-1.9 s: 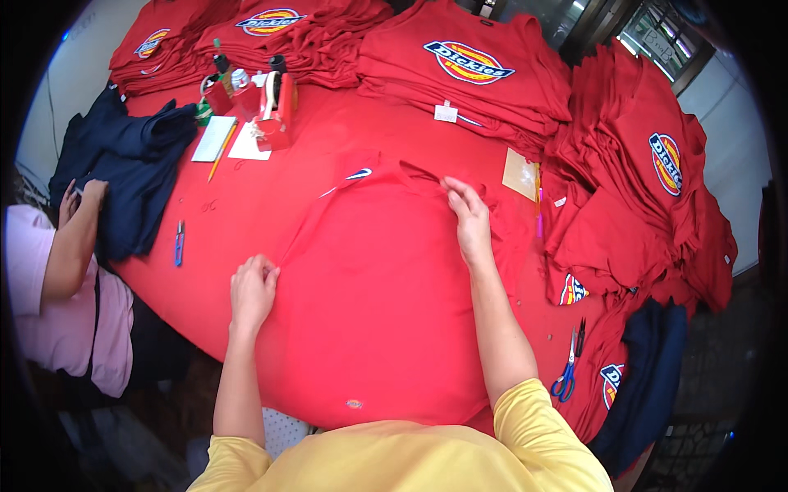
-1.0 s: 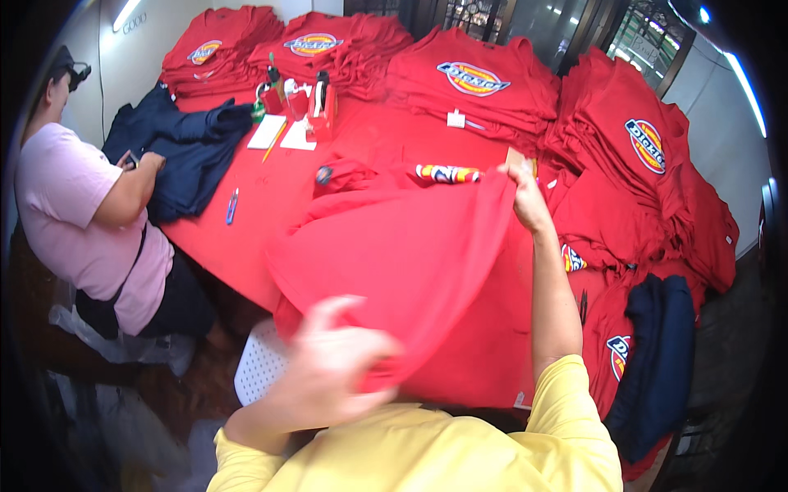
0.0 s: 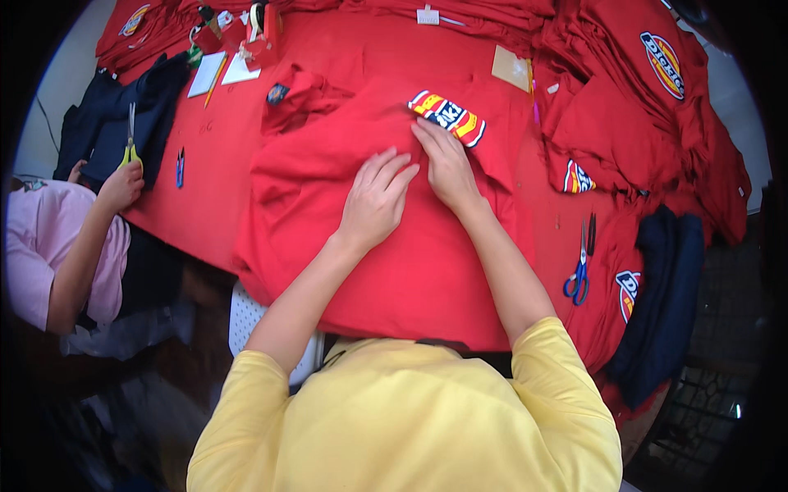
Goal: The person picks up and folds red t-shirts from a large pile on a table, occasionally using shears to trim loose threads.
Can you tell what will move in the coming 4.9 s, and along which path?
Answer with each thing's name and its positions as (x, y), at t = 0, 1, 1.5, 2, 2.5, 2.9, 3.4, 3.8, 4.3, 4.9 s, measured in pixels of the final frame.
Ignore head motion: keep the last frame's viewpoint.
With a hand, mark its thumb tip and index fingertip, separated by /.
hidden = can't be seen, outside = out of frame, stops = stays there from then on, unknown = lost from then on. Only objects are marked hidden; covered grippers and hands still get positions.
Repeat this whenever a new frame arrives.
red Dickies t-shirt: (382, 215) (403, 157) (402, 177) (388, 206) (390, 216) (391, 222) (395, 224) stops
left hand: (400, 193)/(405, 167) (402, 86)/(400, 78) (387, 142)/(386, 115) (377, 271)/(378, 235) (383, 305)/(379, 263) (385, 339)/(381, 279) (391, 325)/(404, 300) (354, 325)/(365, 322) (352, 321)/(355, 325) (359, 335)/(375, 332)
right hand: (437, 151)/(426, 128) (430, 92)/(433, 91) (430, 143)/(428, 121) (415, 266)/(411, 236) (411, 298)/(406, 291) (406, 300)/(412, 296) (431, 320)/(432, 315) (418, 342)/(413, 339) (420, 340)/(422, 340) (419, 342)/(421, 342)

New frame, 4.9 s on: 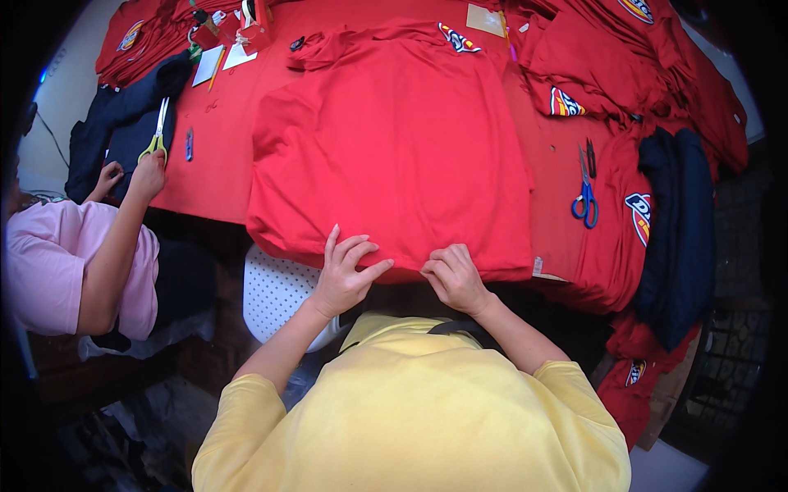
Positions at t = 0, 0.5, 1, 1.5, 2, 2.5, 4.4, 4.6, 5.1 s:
red Dickies t-shirt: (392, 148) (389, 148) (388, 133) (385, 131) (384, 122) (375, 120) (384, 111) (380, 114) (325, 135)
left hand: (366, 271)/(380, 264) (392, 244)/(399, 242) (386, 141)/(387, 141) (399, 146)/(387, 136) (381, 101)/(374, 87) (323, 76)/(343, 78) (283, 103)/(280, 91) (246, 105)/(248, 92) (175, 137)/(178, 133)
right hand: (428, 273)/(430, 270) (430, 256)/(434, 249) (414, 137)/(413, 140) (411, 145)/(409, 146) (392, 86)/(392, 93) (363, 77)/(361, 86) (396, 177)/(400, 150) (431, 211)/(440, 185) (387, 244)/(379, 218)

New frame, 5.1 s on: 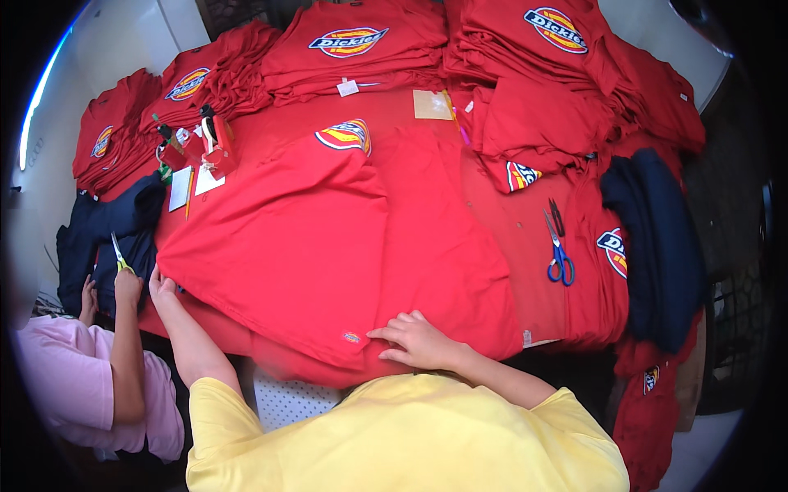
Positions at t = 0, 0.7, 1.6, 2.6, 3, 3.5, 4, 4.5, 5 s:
red Dickies t-shirt: (302, 246) (303, 255) (345, 232) (302, 296) (307, 333) (372, 283) (363, 352) (400, 396) (366, 290)
left hand: (159, 262)/(161, 256) (165, 261)/(167, 254) (123, 244)/(119, 238) (42, 319)/(45, 303) (121, 451)/(124, 446) (268, 347)/(254, 344) (167, 357)/(168, 348) (85, 342)/(88, 322) (314, 319)/(305, 290)
right hand: (385, 356)/(372, 334) (396, 350)/(388, 338) (559, 170)/(566, 151) (481, 119)/(487, 113) (603, 206)/(594, 190) (489, 231)/(491, 227) (539, 245)/(529, 220) (683, 199)/(676, 195) (432, 288)/(426, 275)

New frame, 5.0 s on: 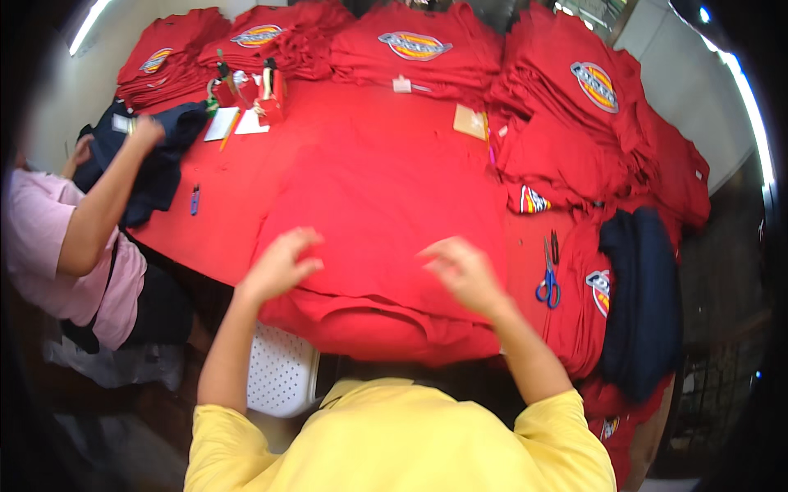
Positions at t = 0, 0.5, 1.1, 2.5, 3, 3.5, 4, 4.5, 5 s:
red Dickies t-shirt: (376, 252) (390, 241) (377, 234) (386, 237) (381, 234) (386, 229) (388, 223) (387, 227) (381, 232)
left hand: (319, 266)/(318, 239) (333, 288)/(330, 279) (315, 255)/(313, 236) (378, 208)/(386, 202) (353, 194)/(371, 191) (370, 197)/(375, 193) (402, 203)/(399, 195) (397, 198)/(397, 193) (381, 201)/(378, 205)
right hand: (434, 266)/(432, 253) (338, 281)/(345, 274) (360, 237)/(357, 233) (432, 215)/(422, 214) (426, 198)/(408, 197) (424, 199)/(405, 196) (412, 192)/(410, 194) (406, 194)/(405, 198) (403, 219)/(403, 222)

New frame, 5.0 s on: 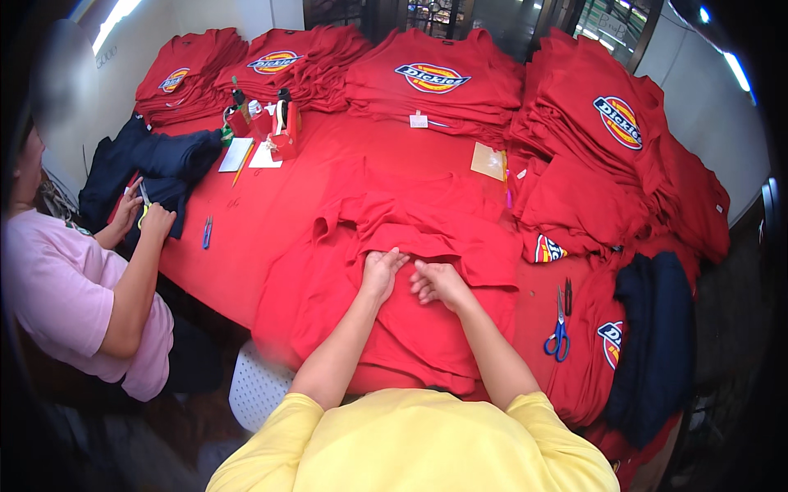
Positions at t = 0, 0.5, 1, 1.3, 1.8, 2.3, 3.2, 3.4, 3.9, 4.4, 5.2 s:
red Dickies t-shirt: (394, 280) (398, 280) (400, 283) (398, 287) (398, 282) (396, 282) (393, 288) (394, 286) (393, 287) (346, 290) (353, 296)
left hand: (396, 248)/(393, 252) (403, 286)/(400, 281) (398, 251)/(402, 258) (402, 273)/(404, 266) (401, 272)/(400, 265) (378, 254)/(377, 260) (377, 252)/(399, 254) (375, 254)/(404, 254) (373, 257)/(400, 254) (413, 281)/(413, 262) unknown
right hand: (416, 270)/(417, 272) (430, 260)/(429, 254) (430, 250)/(424, 249) (426, 255)/(420, 256) (419, 256)/(420, 266) (432, 249)/(432, 250) (417, 291)/(409, 283) (427, 284)/(425, 279) (424, 287)/(426, 280) (306, 167)/(308, 172) (285, 135)/(287, 133)

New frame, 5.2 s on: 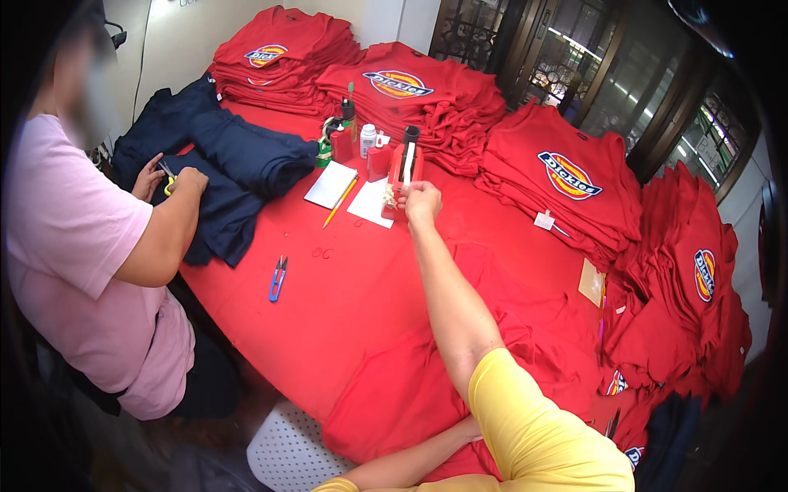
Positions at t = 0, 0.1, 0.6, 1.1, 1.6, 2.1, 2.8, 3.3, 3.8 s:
red Dickies t-shirt: (446, 406) (447, 407) (451, 413) (511, 419) (514, 423) (507, 438) (557, 407) (526, 424) (590, 456)
small piece of masking tape: (403, 187) (402, 196) (483, 325) (528, 432) hidden hidden hidden hidden hidden
right hand: (405, 187)/(408, 186) (403, 194)/(412, 190) (488, 327)/(492, 312) (536, 431)/(540, 429) (525, 433)/(532, 428) (570, 442)/(565, 436) (652, 375)/(653, 376) outside/(573, 482) outside/(652, 488)

